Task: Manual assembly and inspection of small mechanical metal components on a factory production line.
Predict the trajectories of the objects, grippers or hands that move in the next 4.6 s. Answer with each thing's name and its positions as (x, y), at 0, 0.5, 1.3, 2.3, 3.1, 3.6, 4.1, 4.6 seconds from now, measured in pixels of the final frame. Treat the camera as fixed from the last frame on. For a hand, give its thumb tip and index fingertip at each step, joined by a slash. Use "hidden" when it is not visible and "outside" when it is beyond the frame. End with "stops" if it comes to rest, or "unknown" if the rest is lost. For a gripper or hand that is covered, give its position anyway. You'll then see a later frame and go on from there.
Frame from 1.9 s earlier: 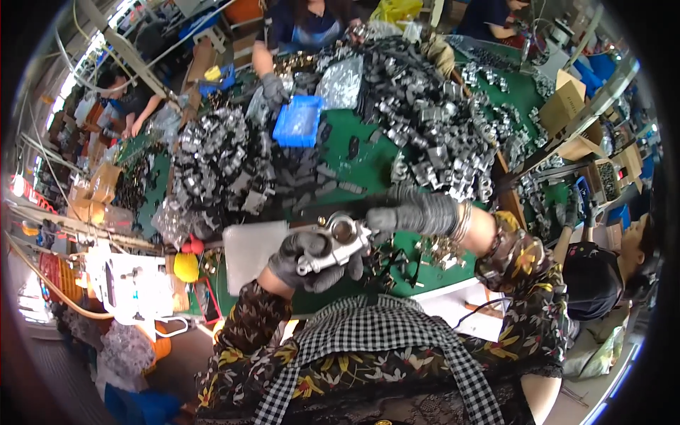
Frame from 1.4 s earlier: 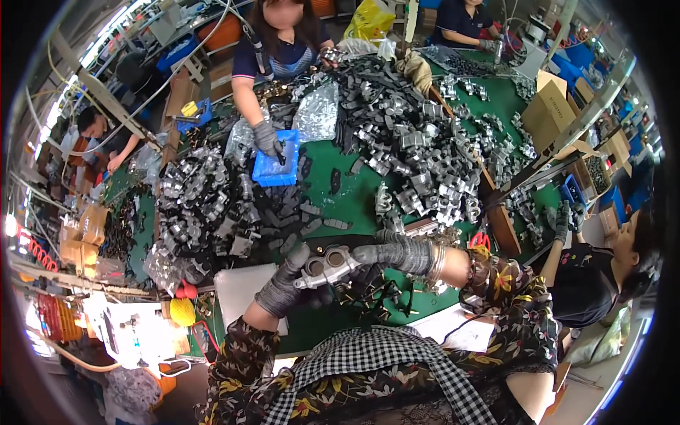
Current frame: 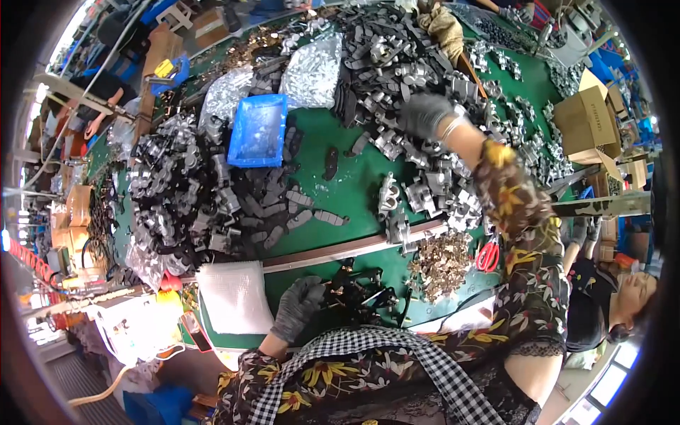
silver brake caliper body: hidden hidden (296, 253) (292, 352) (311, 347) (310, 337) (306, 336) (313, 346)
left hand: (319, 289)/(318, 283) (309, 316)/(303, 304) (194, 365)/(181, 336) (277, 360)/(297, 340) (302, 349)/(312, 340) (304, 335)/(304, 334) (301, 327)/(299, 329) (313, 334)/(311, 340)
right hand: (407, 120)/(411, 114) (219, 83)/(208, 72) (308, 265)/(306, 226) (437, 300)/(441, 289) (398, 302)/(410, 287) (395, 296)/(409, 288) (407, 291)/(415, 281) (398, 292)/(407, 285)

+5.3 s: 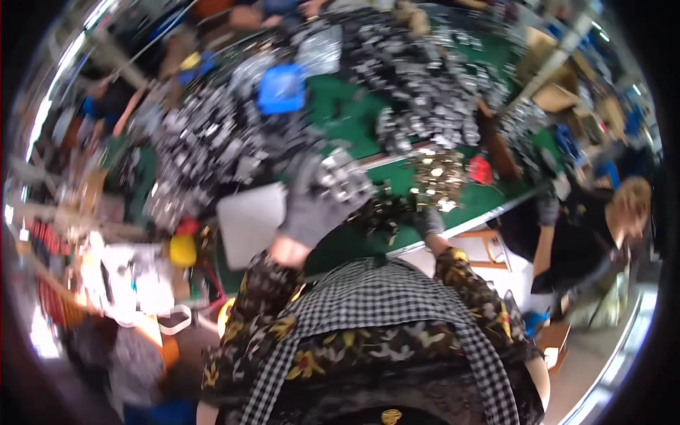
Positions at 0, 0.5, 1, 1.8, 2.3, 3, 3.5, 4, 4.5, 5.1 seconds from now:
silver brake caliper body: (343, 177) (335, 182) (335, 228) (338, 220) (343, 225) (342, 229) (336, 232) (335, 217) (339, 199) (340, 209)
small brass spring clip: hidden hidden hidden hidden hidden hidden hidden hidden (362, 186) (382, 190)
left hand: (311, 157)/(333, 167) (310, 178)/(327, 170) (322, 222)/(330, 214) (328, 215)/(335, 209) (333, 218)/(336, 212) (332, 222)/(336, 221) (328, 217)/(329, 224) (328, 202)/(333, 206) (325, 201)/(333, 187) (318, 199)/(334, 188)
right hand: (408, 215)/(416, 207) (414, 217)/(420, 215) (437, 184)/(442, 178) (439, 182)/(441, 177) (439, 183)/(437, 179) (434, 177)/(430, 177) (437, 175)/(437, 171) (412, 157)/(411, 160) (366, 184)/(362, 184) (383, 178)/(381, 168)

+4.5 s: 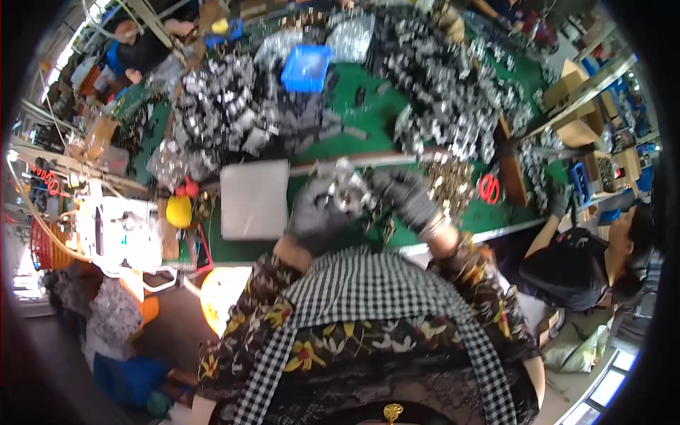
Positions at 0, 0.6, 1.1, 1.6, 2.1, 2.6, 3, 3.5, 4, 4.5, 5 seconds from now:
silver brake caliper body: (348, 189) (348, 199) (341, 213) (360, 199) (358, 179) (347, 185) (351, 171) (340, 170) (341, 166) (340, 166) (352, 195)
small brass spring clip: (374, 181) (393, 189) (350, 201) hidden hidden hidden hidden hidden hidden hidden hidden
left hand: (334, 188)/(344, 176) (328, 184)/(346, 177) (338, 190)/(351, 190) (346, 198)/(355, 191) (364, 203)/(363, 183) (351, 201)/(344, 185) (361, 191)/(352, 175) (352, 195)/(340, 173) (350, 189)/(339, 170) (350, 185)/(339, 170) (347, 209)/(345, 194)
right hand: (378, 180)/(374, 179) (397, 178)/(397, 168) (361, 197)/(359, 190) (362, 198)/(357, 195) (365, 189)/(369, 182) (356, 195)/(360, 192) (364, 176)/(364, 166) (352, 179)/(360, 174) (351, 179)/(361, 173) (352, 177)/(362, 169) (349, 208)/(349, 198)

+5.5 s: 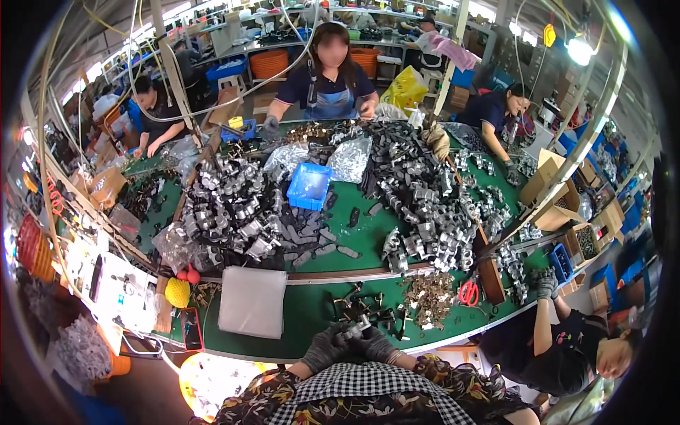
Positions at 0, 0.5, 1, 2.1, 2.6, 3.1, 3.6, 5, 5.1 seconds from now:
silver brake caliper body: (353, 330) (359, 335) (355, 325) (352, 225) (348, 231) (335, 292) (342, 308) (344, 318) (345, 318)
left hand: (341, 336)/(345, 326) (353, 349)/(352, 333) (347, 338)/(348, 324) (350, 229)/(351, 221) (356, 242)/(350, 229) (338, 308)/(331, 291) (340, 326)/(335, 307) (340, 327)/(344, 320) (340, 328)/(344, 319)
right hand: (348, 337)/(347, 333) (349, 341)/(351, 338) (352, 323)/(353, 321) (380, 163)/(381, 165) (373, 154)/(374, 157) (335, 295)/(339, 284) (339, 319)/(343, 302) (342, 319)/(348, 310) (342, 319)/(347, 310)

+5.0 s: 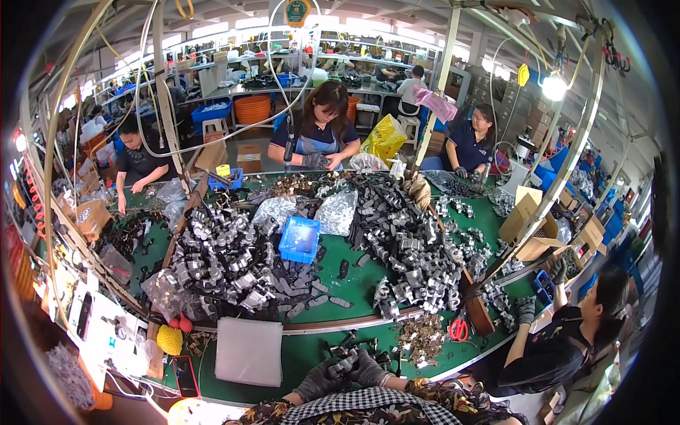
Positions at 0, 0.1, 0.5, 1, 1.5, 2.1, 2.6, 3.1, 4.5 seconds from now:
silver brake caliper body: (343, 363) (344, 363) (339, 362) (336, 357) (349, 325) (366, 323) (343, 355) (322, 363) (303, 375)
left hand: (339, 372)/(342, 365) (340, 372)/(343, 364) (340, 374)/(336, 364) (338, 373)/(333, 359) (349, 342)/(353, 322) (359, 326)/(363, 319) (347, 356)/(350, 355) (315, 354)/(323, 357) (306, 376)/(302, 367)
right hand: (342, 364)/(347, 355) (342, 364)/(346, 356) (336, 365)/(338, 358) (334, 362)/(337, 351) (353, 341)/(363, 302) (369, 335)/(375, 311) (349, 365)/(351, 349) (359, 352)/(360, 335) (353, 345)/(356, 341)

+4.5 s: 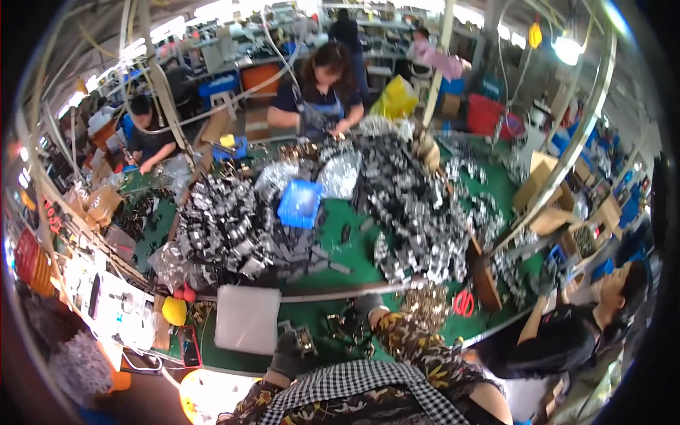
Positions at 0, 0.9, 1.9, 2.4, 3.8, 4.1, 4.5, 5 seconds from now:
silver brake caliper body: (302, 340) (309, 333) (298, 354) (279, 360) (329, 317) (315, 338) (311, 339) (308, 340)
left hand: (305, 341)/(303, 331) (296, 328)/(307, 324) (294, 324)/(303, 320) (289, 350)/(299, 348) (329, 313)/(340, 310) (300, 326)/(316, 324) (298, 324)/(313, 324) (293, 332)/(304, 331)
right hand: (358, 311)/(361, 307) (372, 308)/(374, 305) (465, 334)/(468, 330) (400, 362)/(403, 358) (613, 58)/(591, 81) (443, 205)/(449, 192) (390, 249)/(386, 241) (358, 331)/(348, 333)

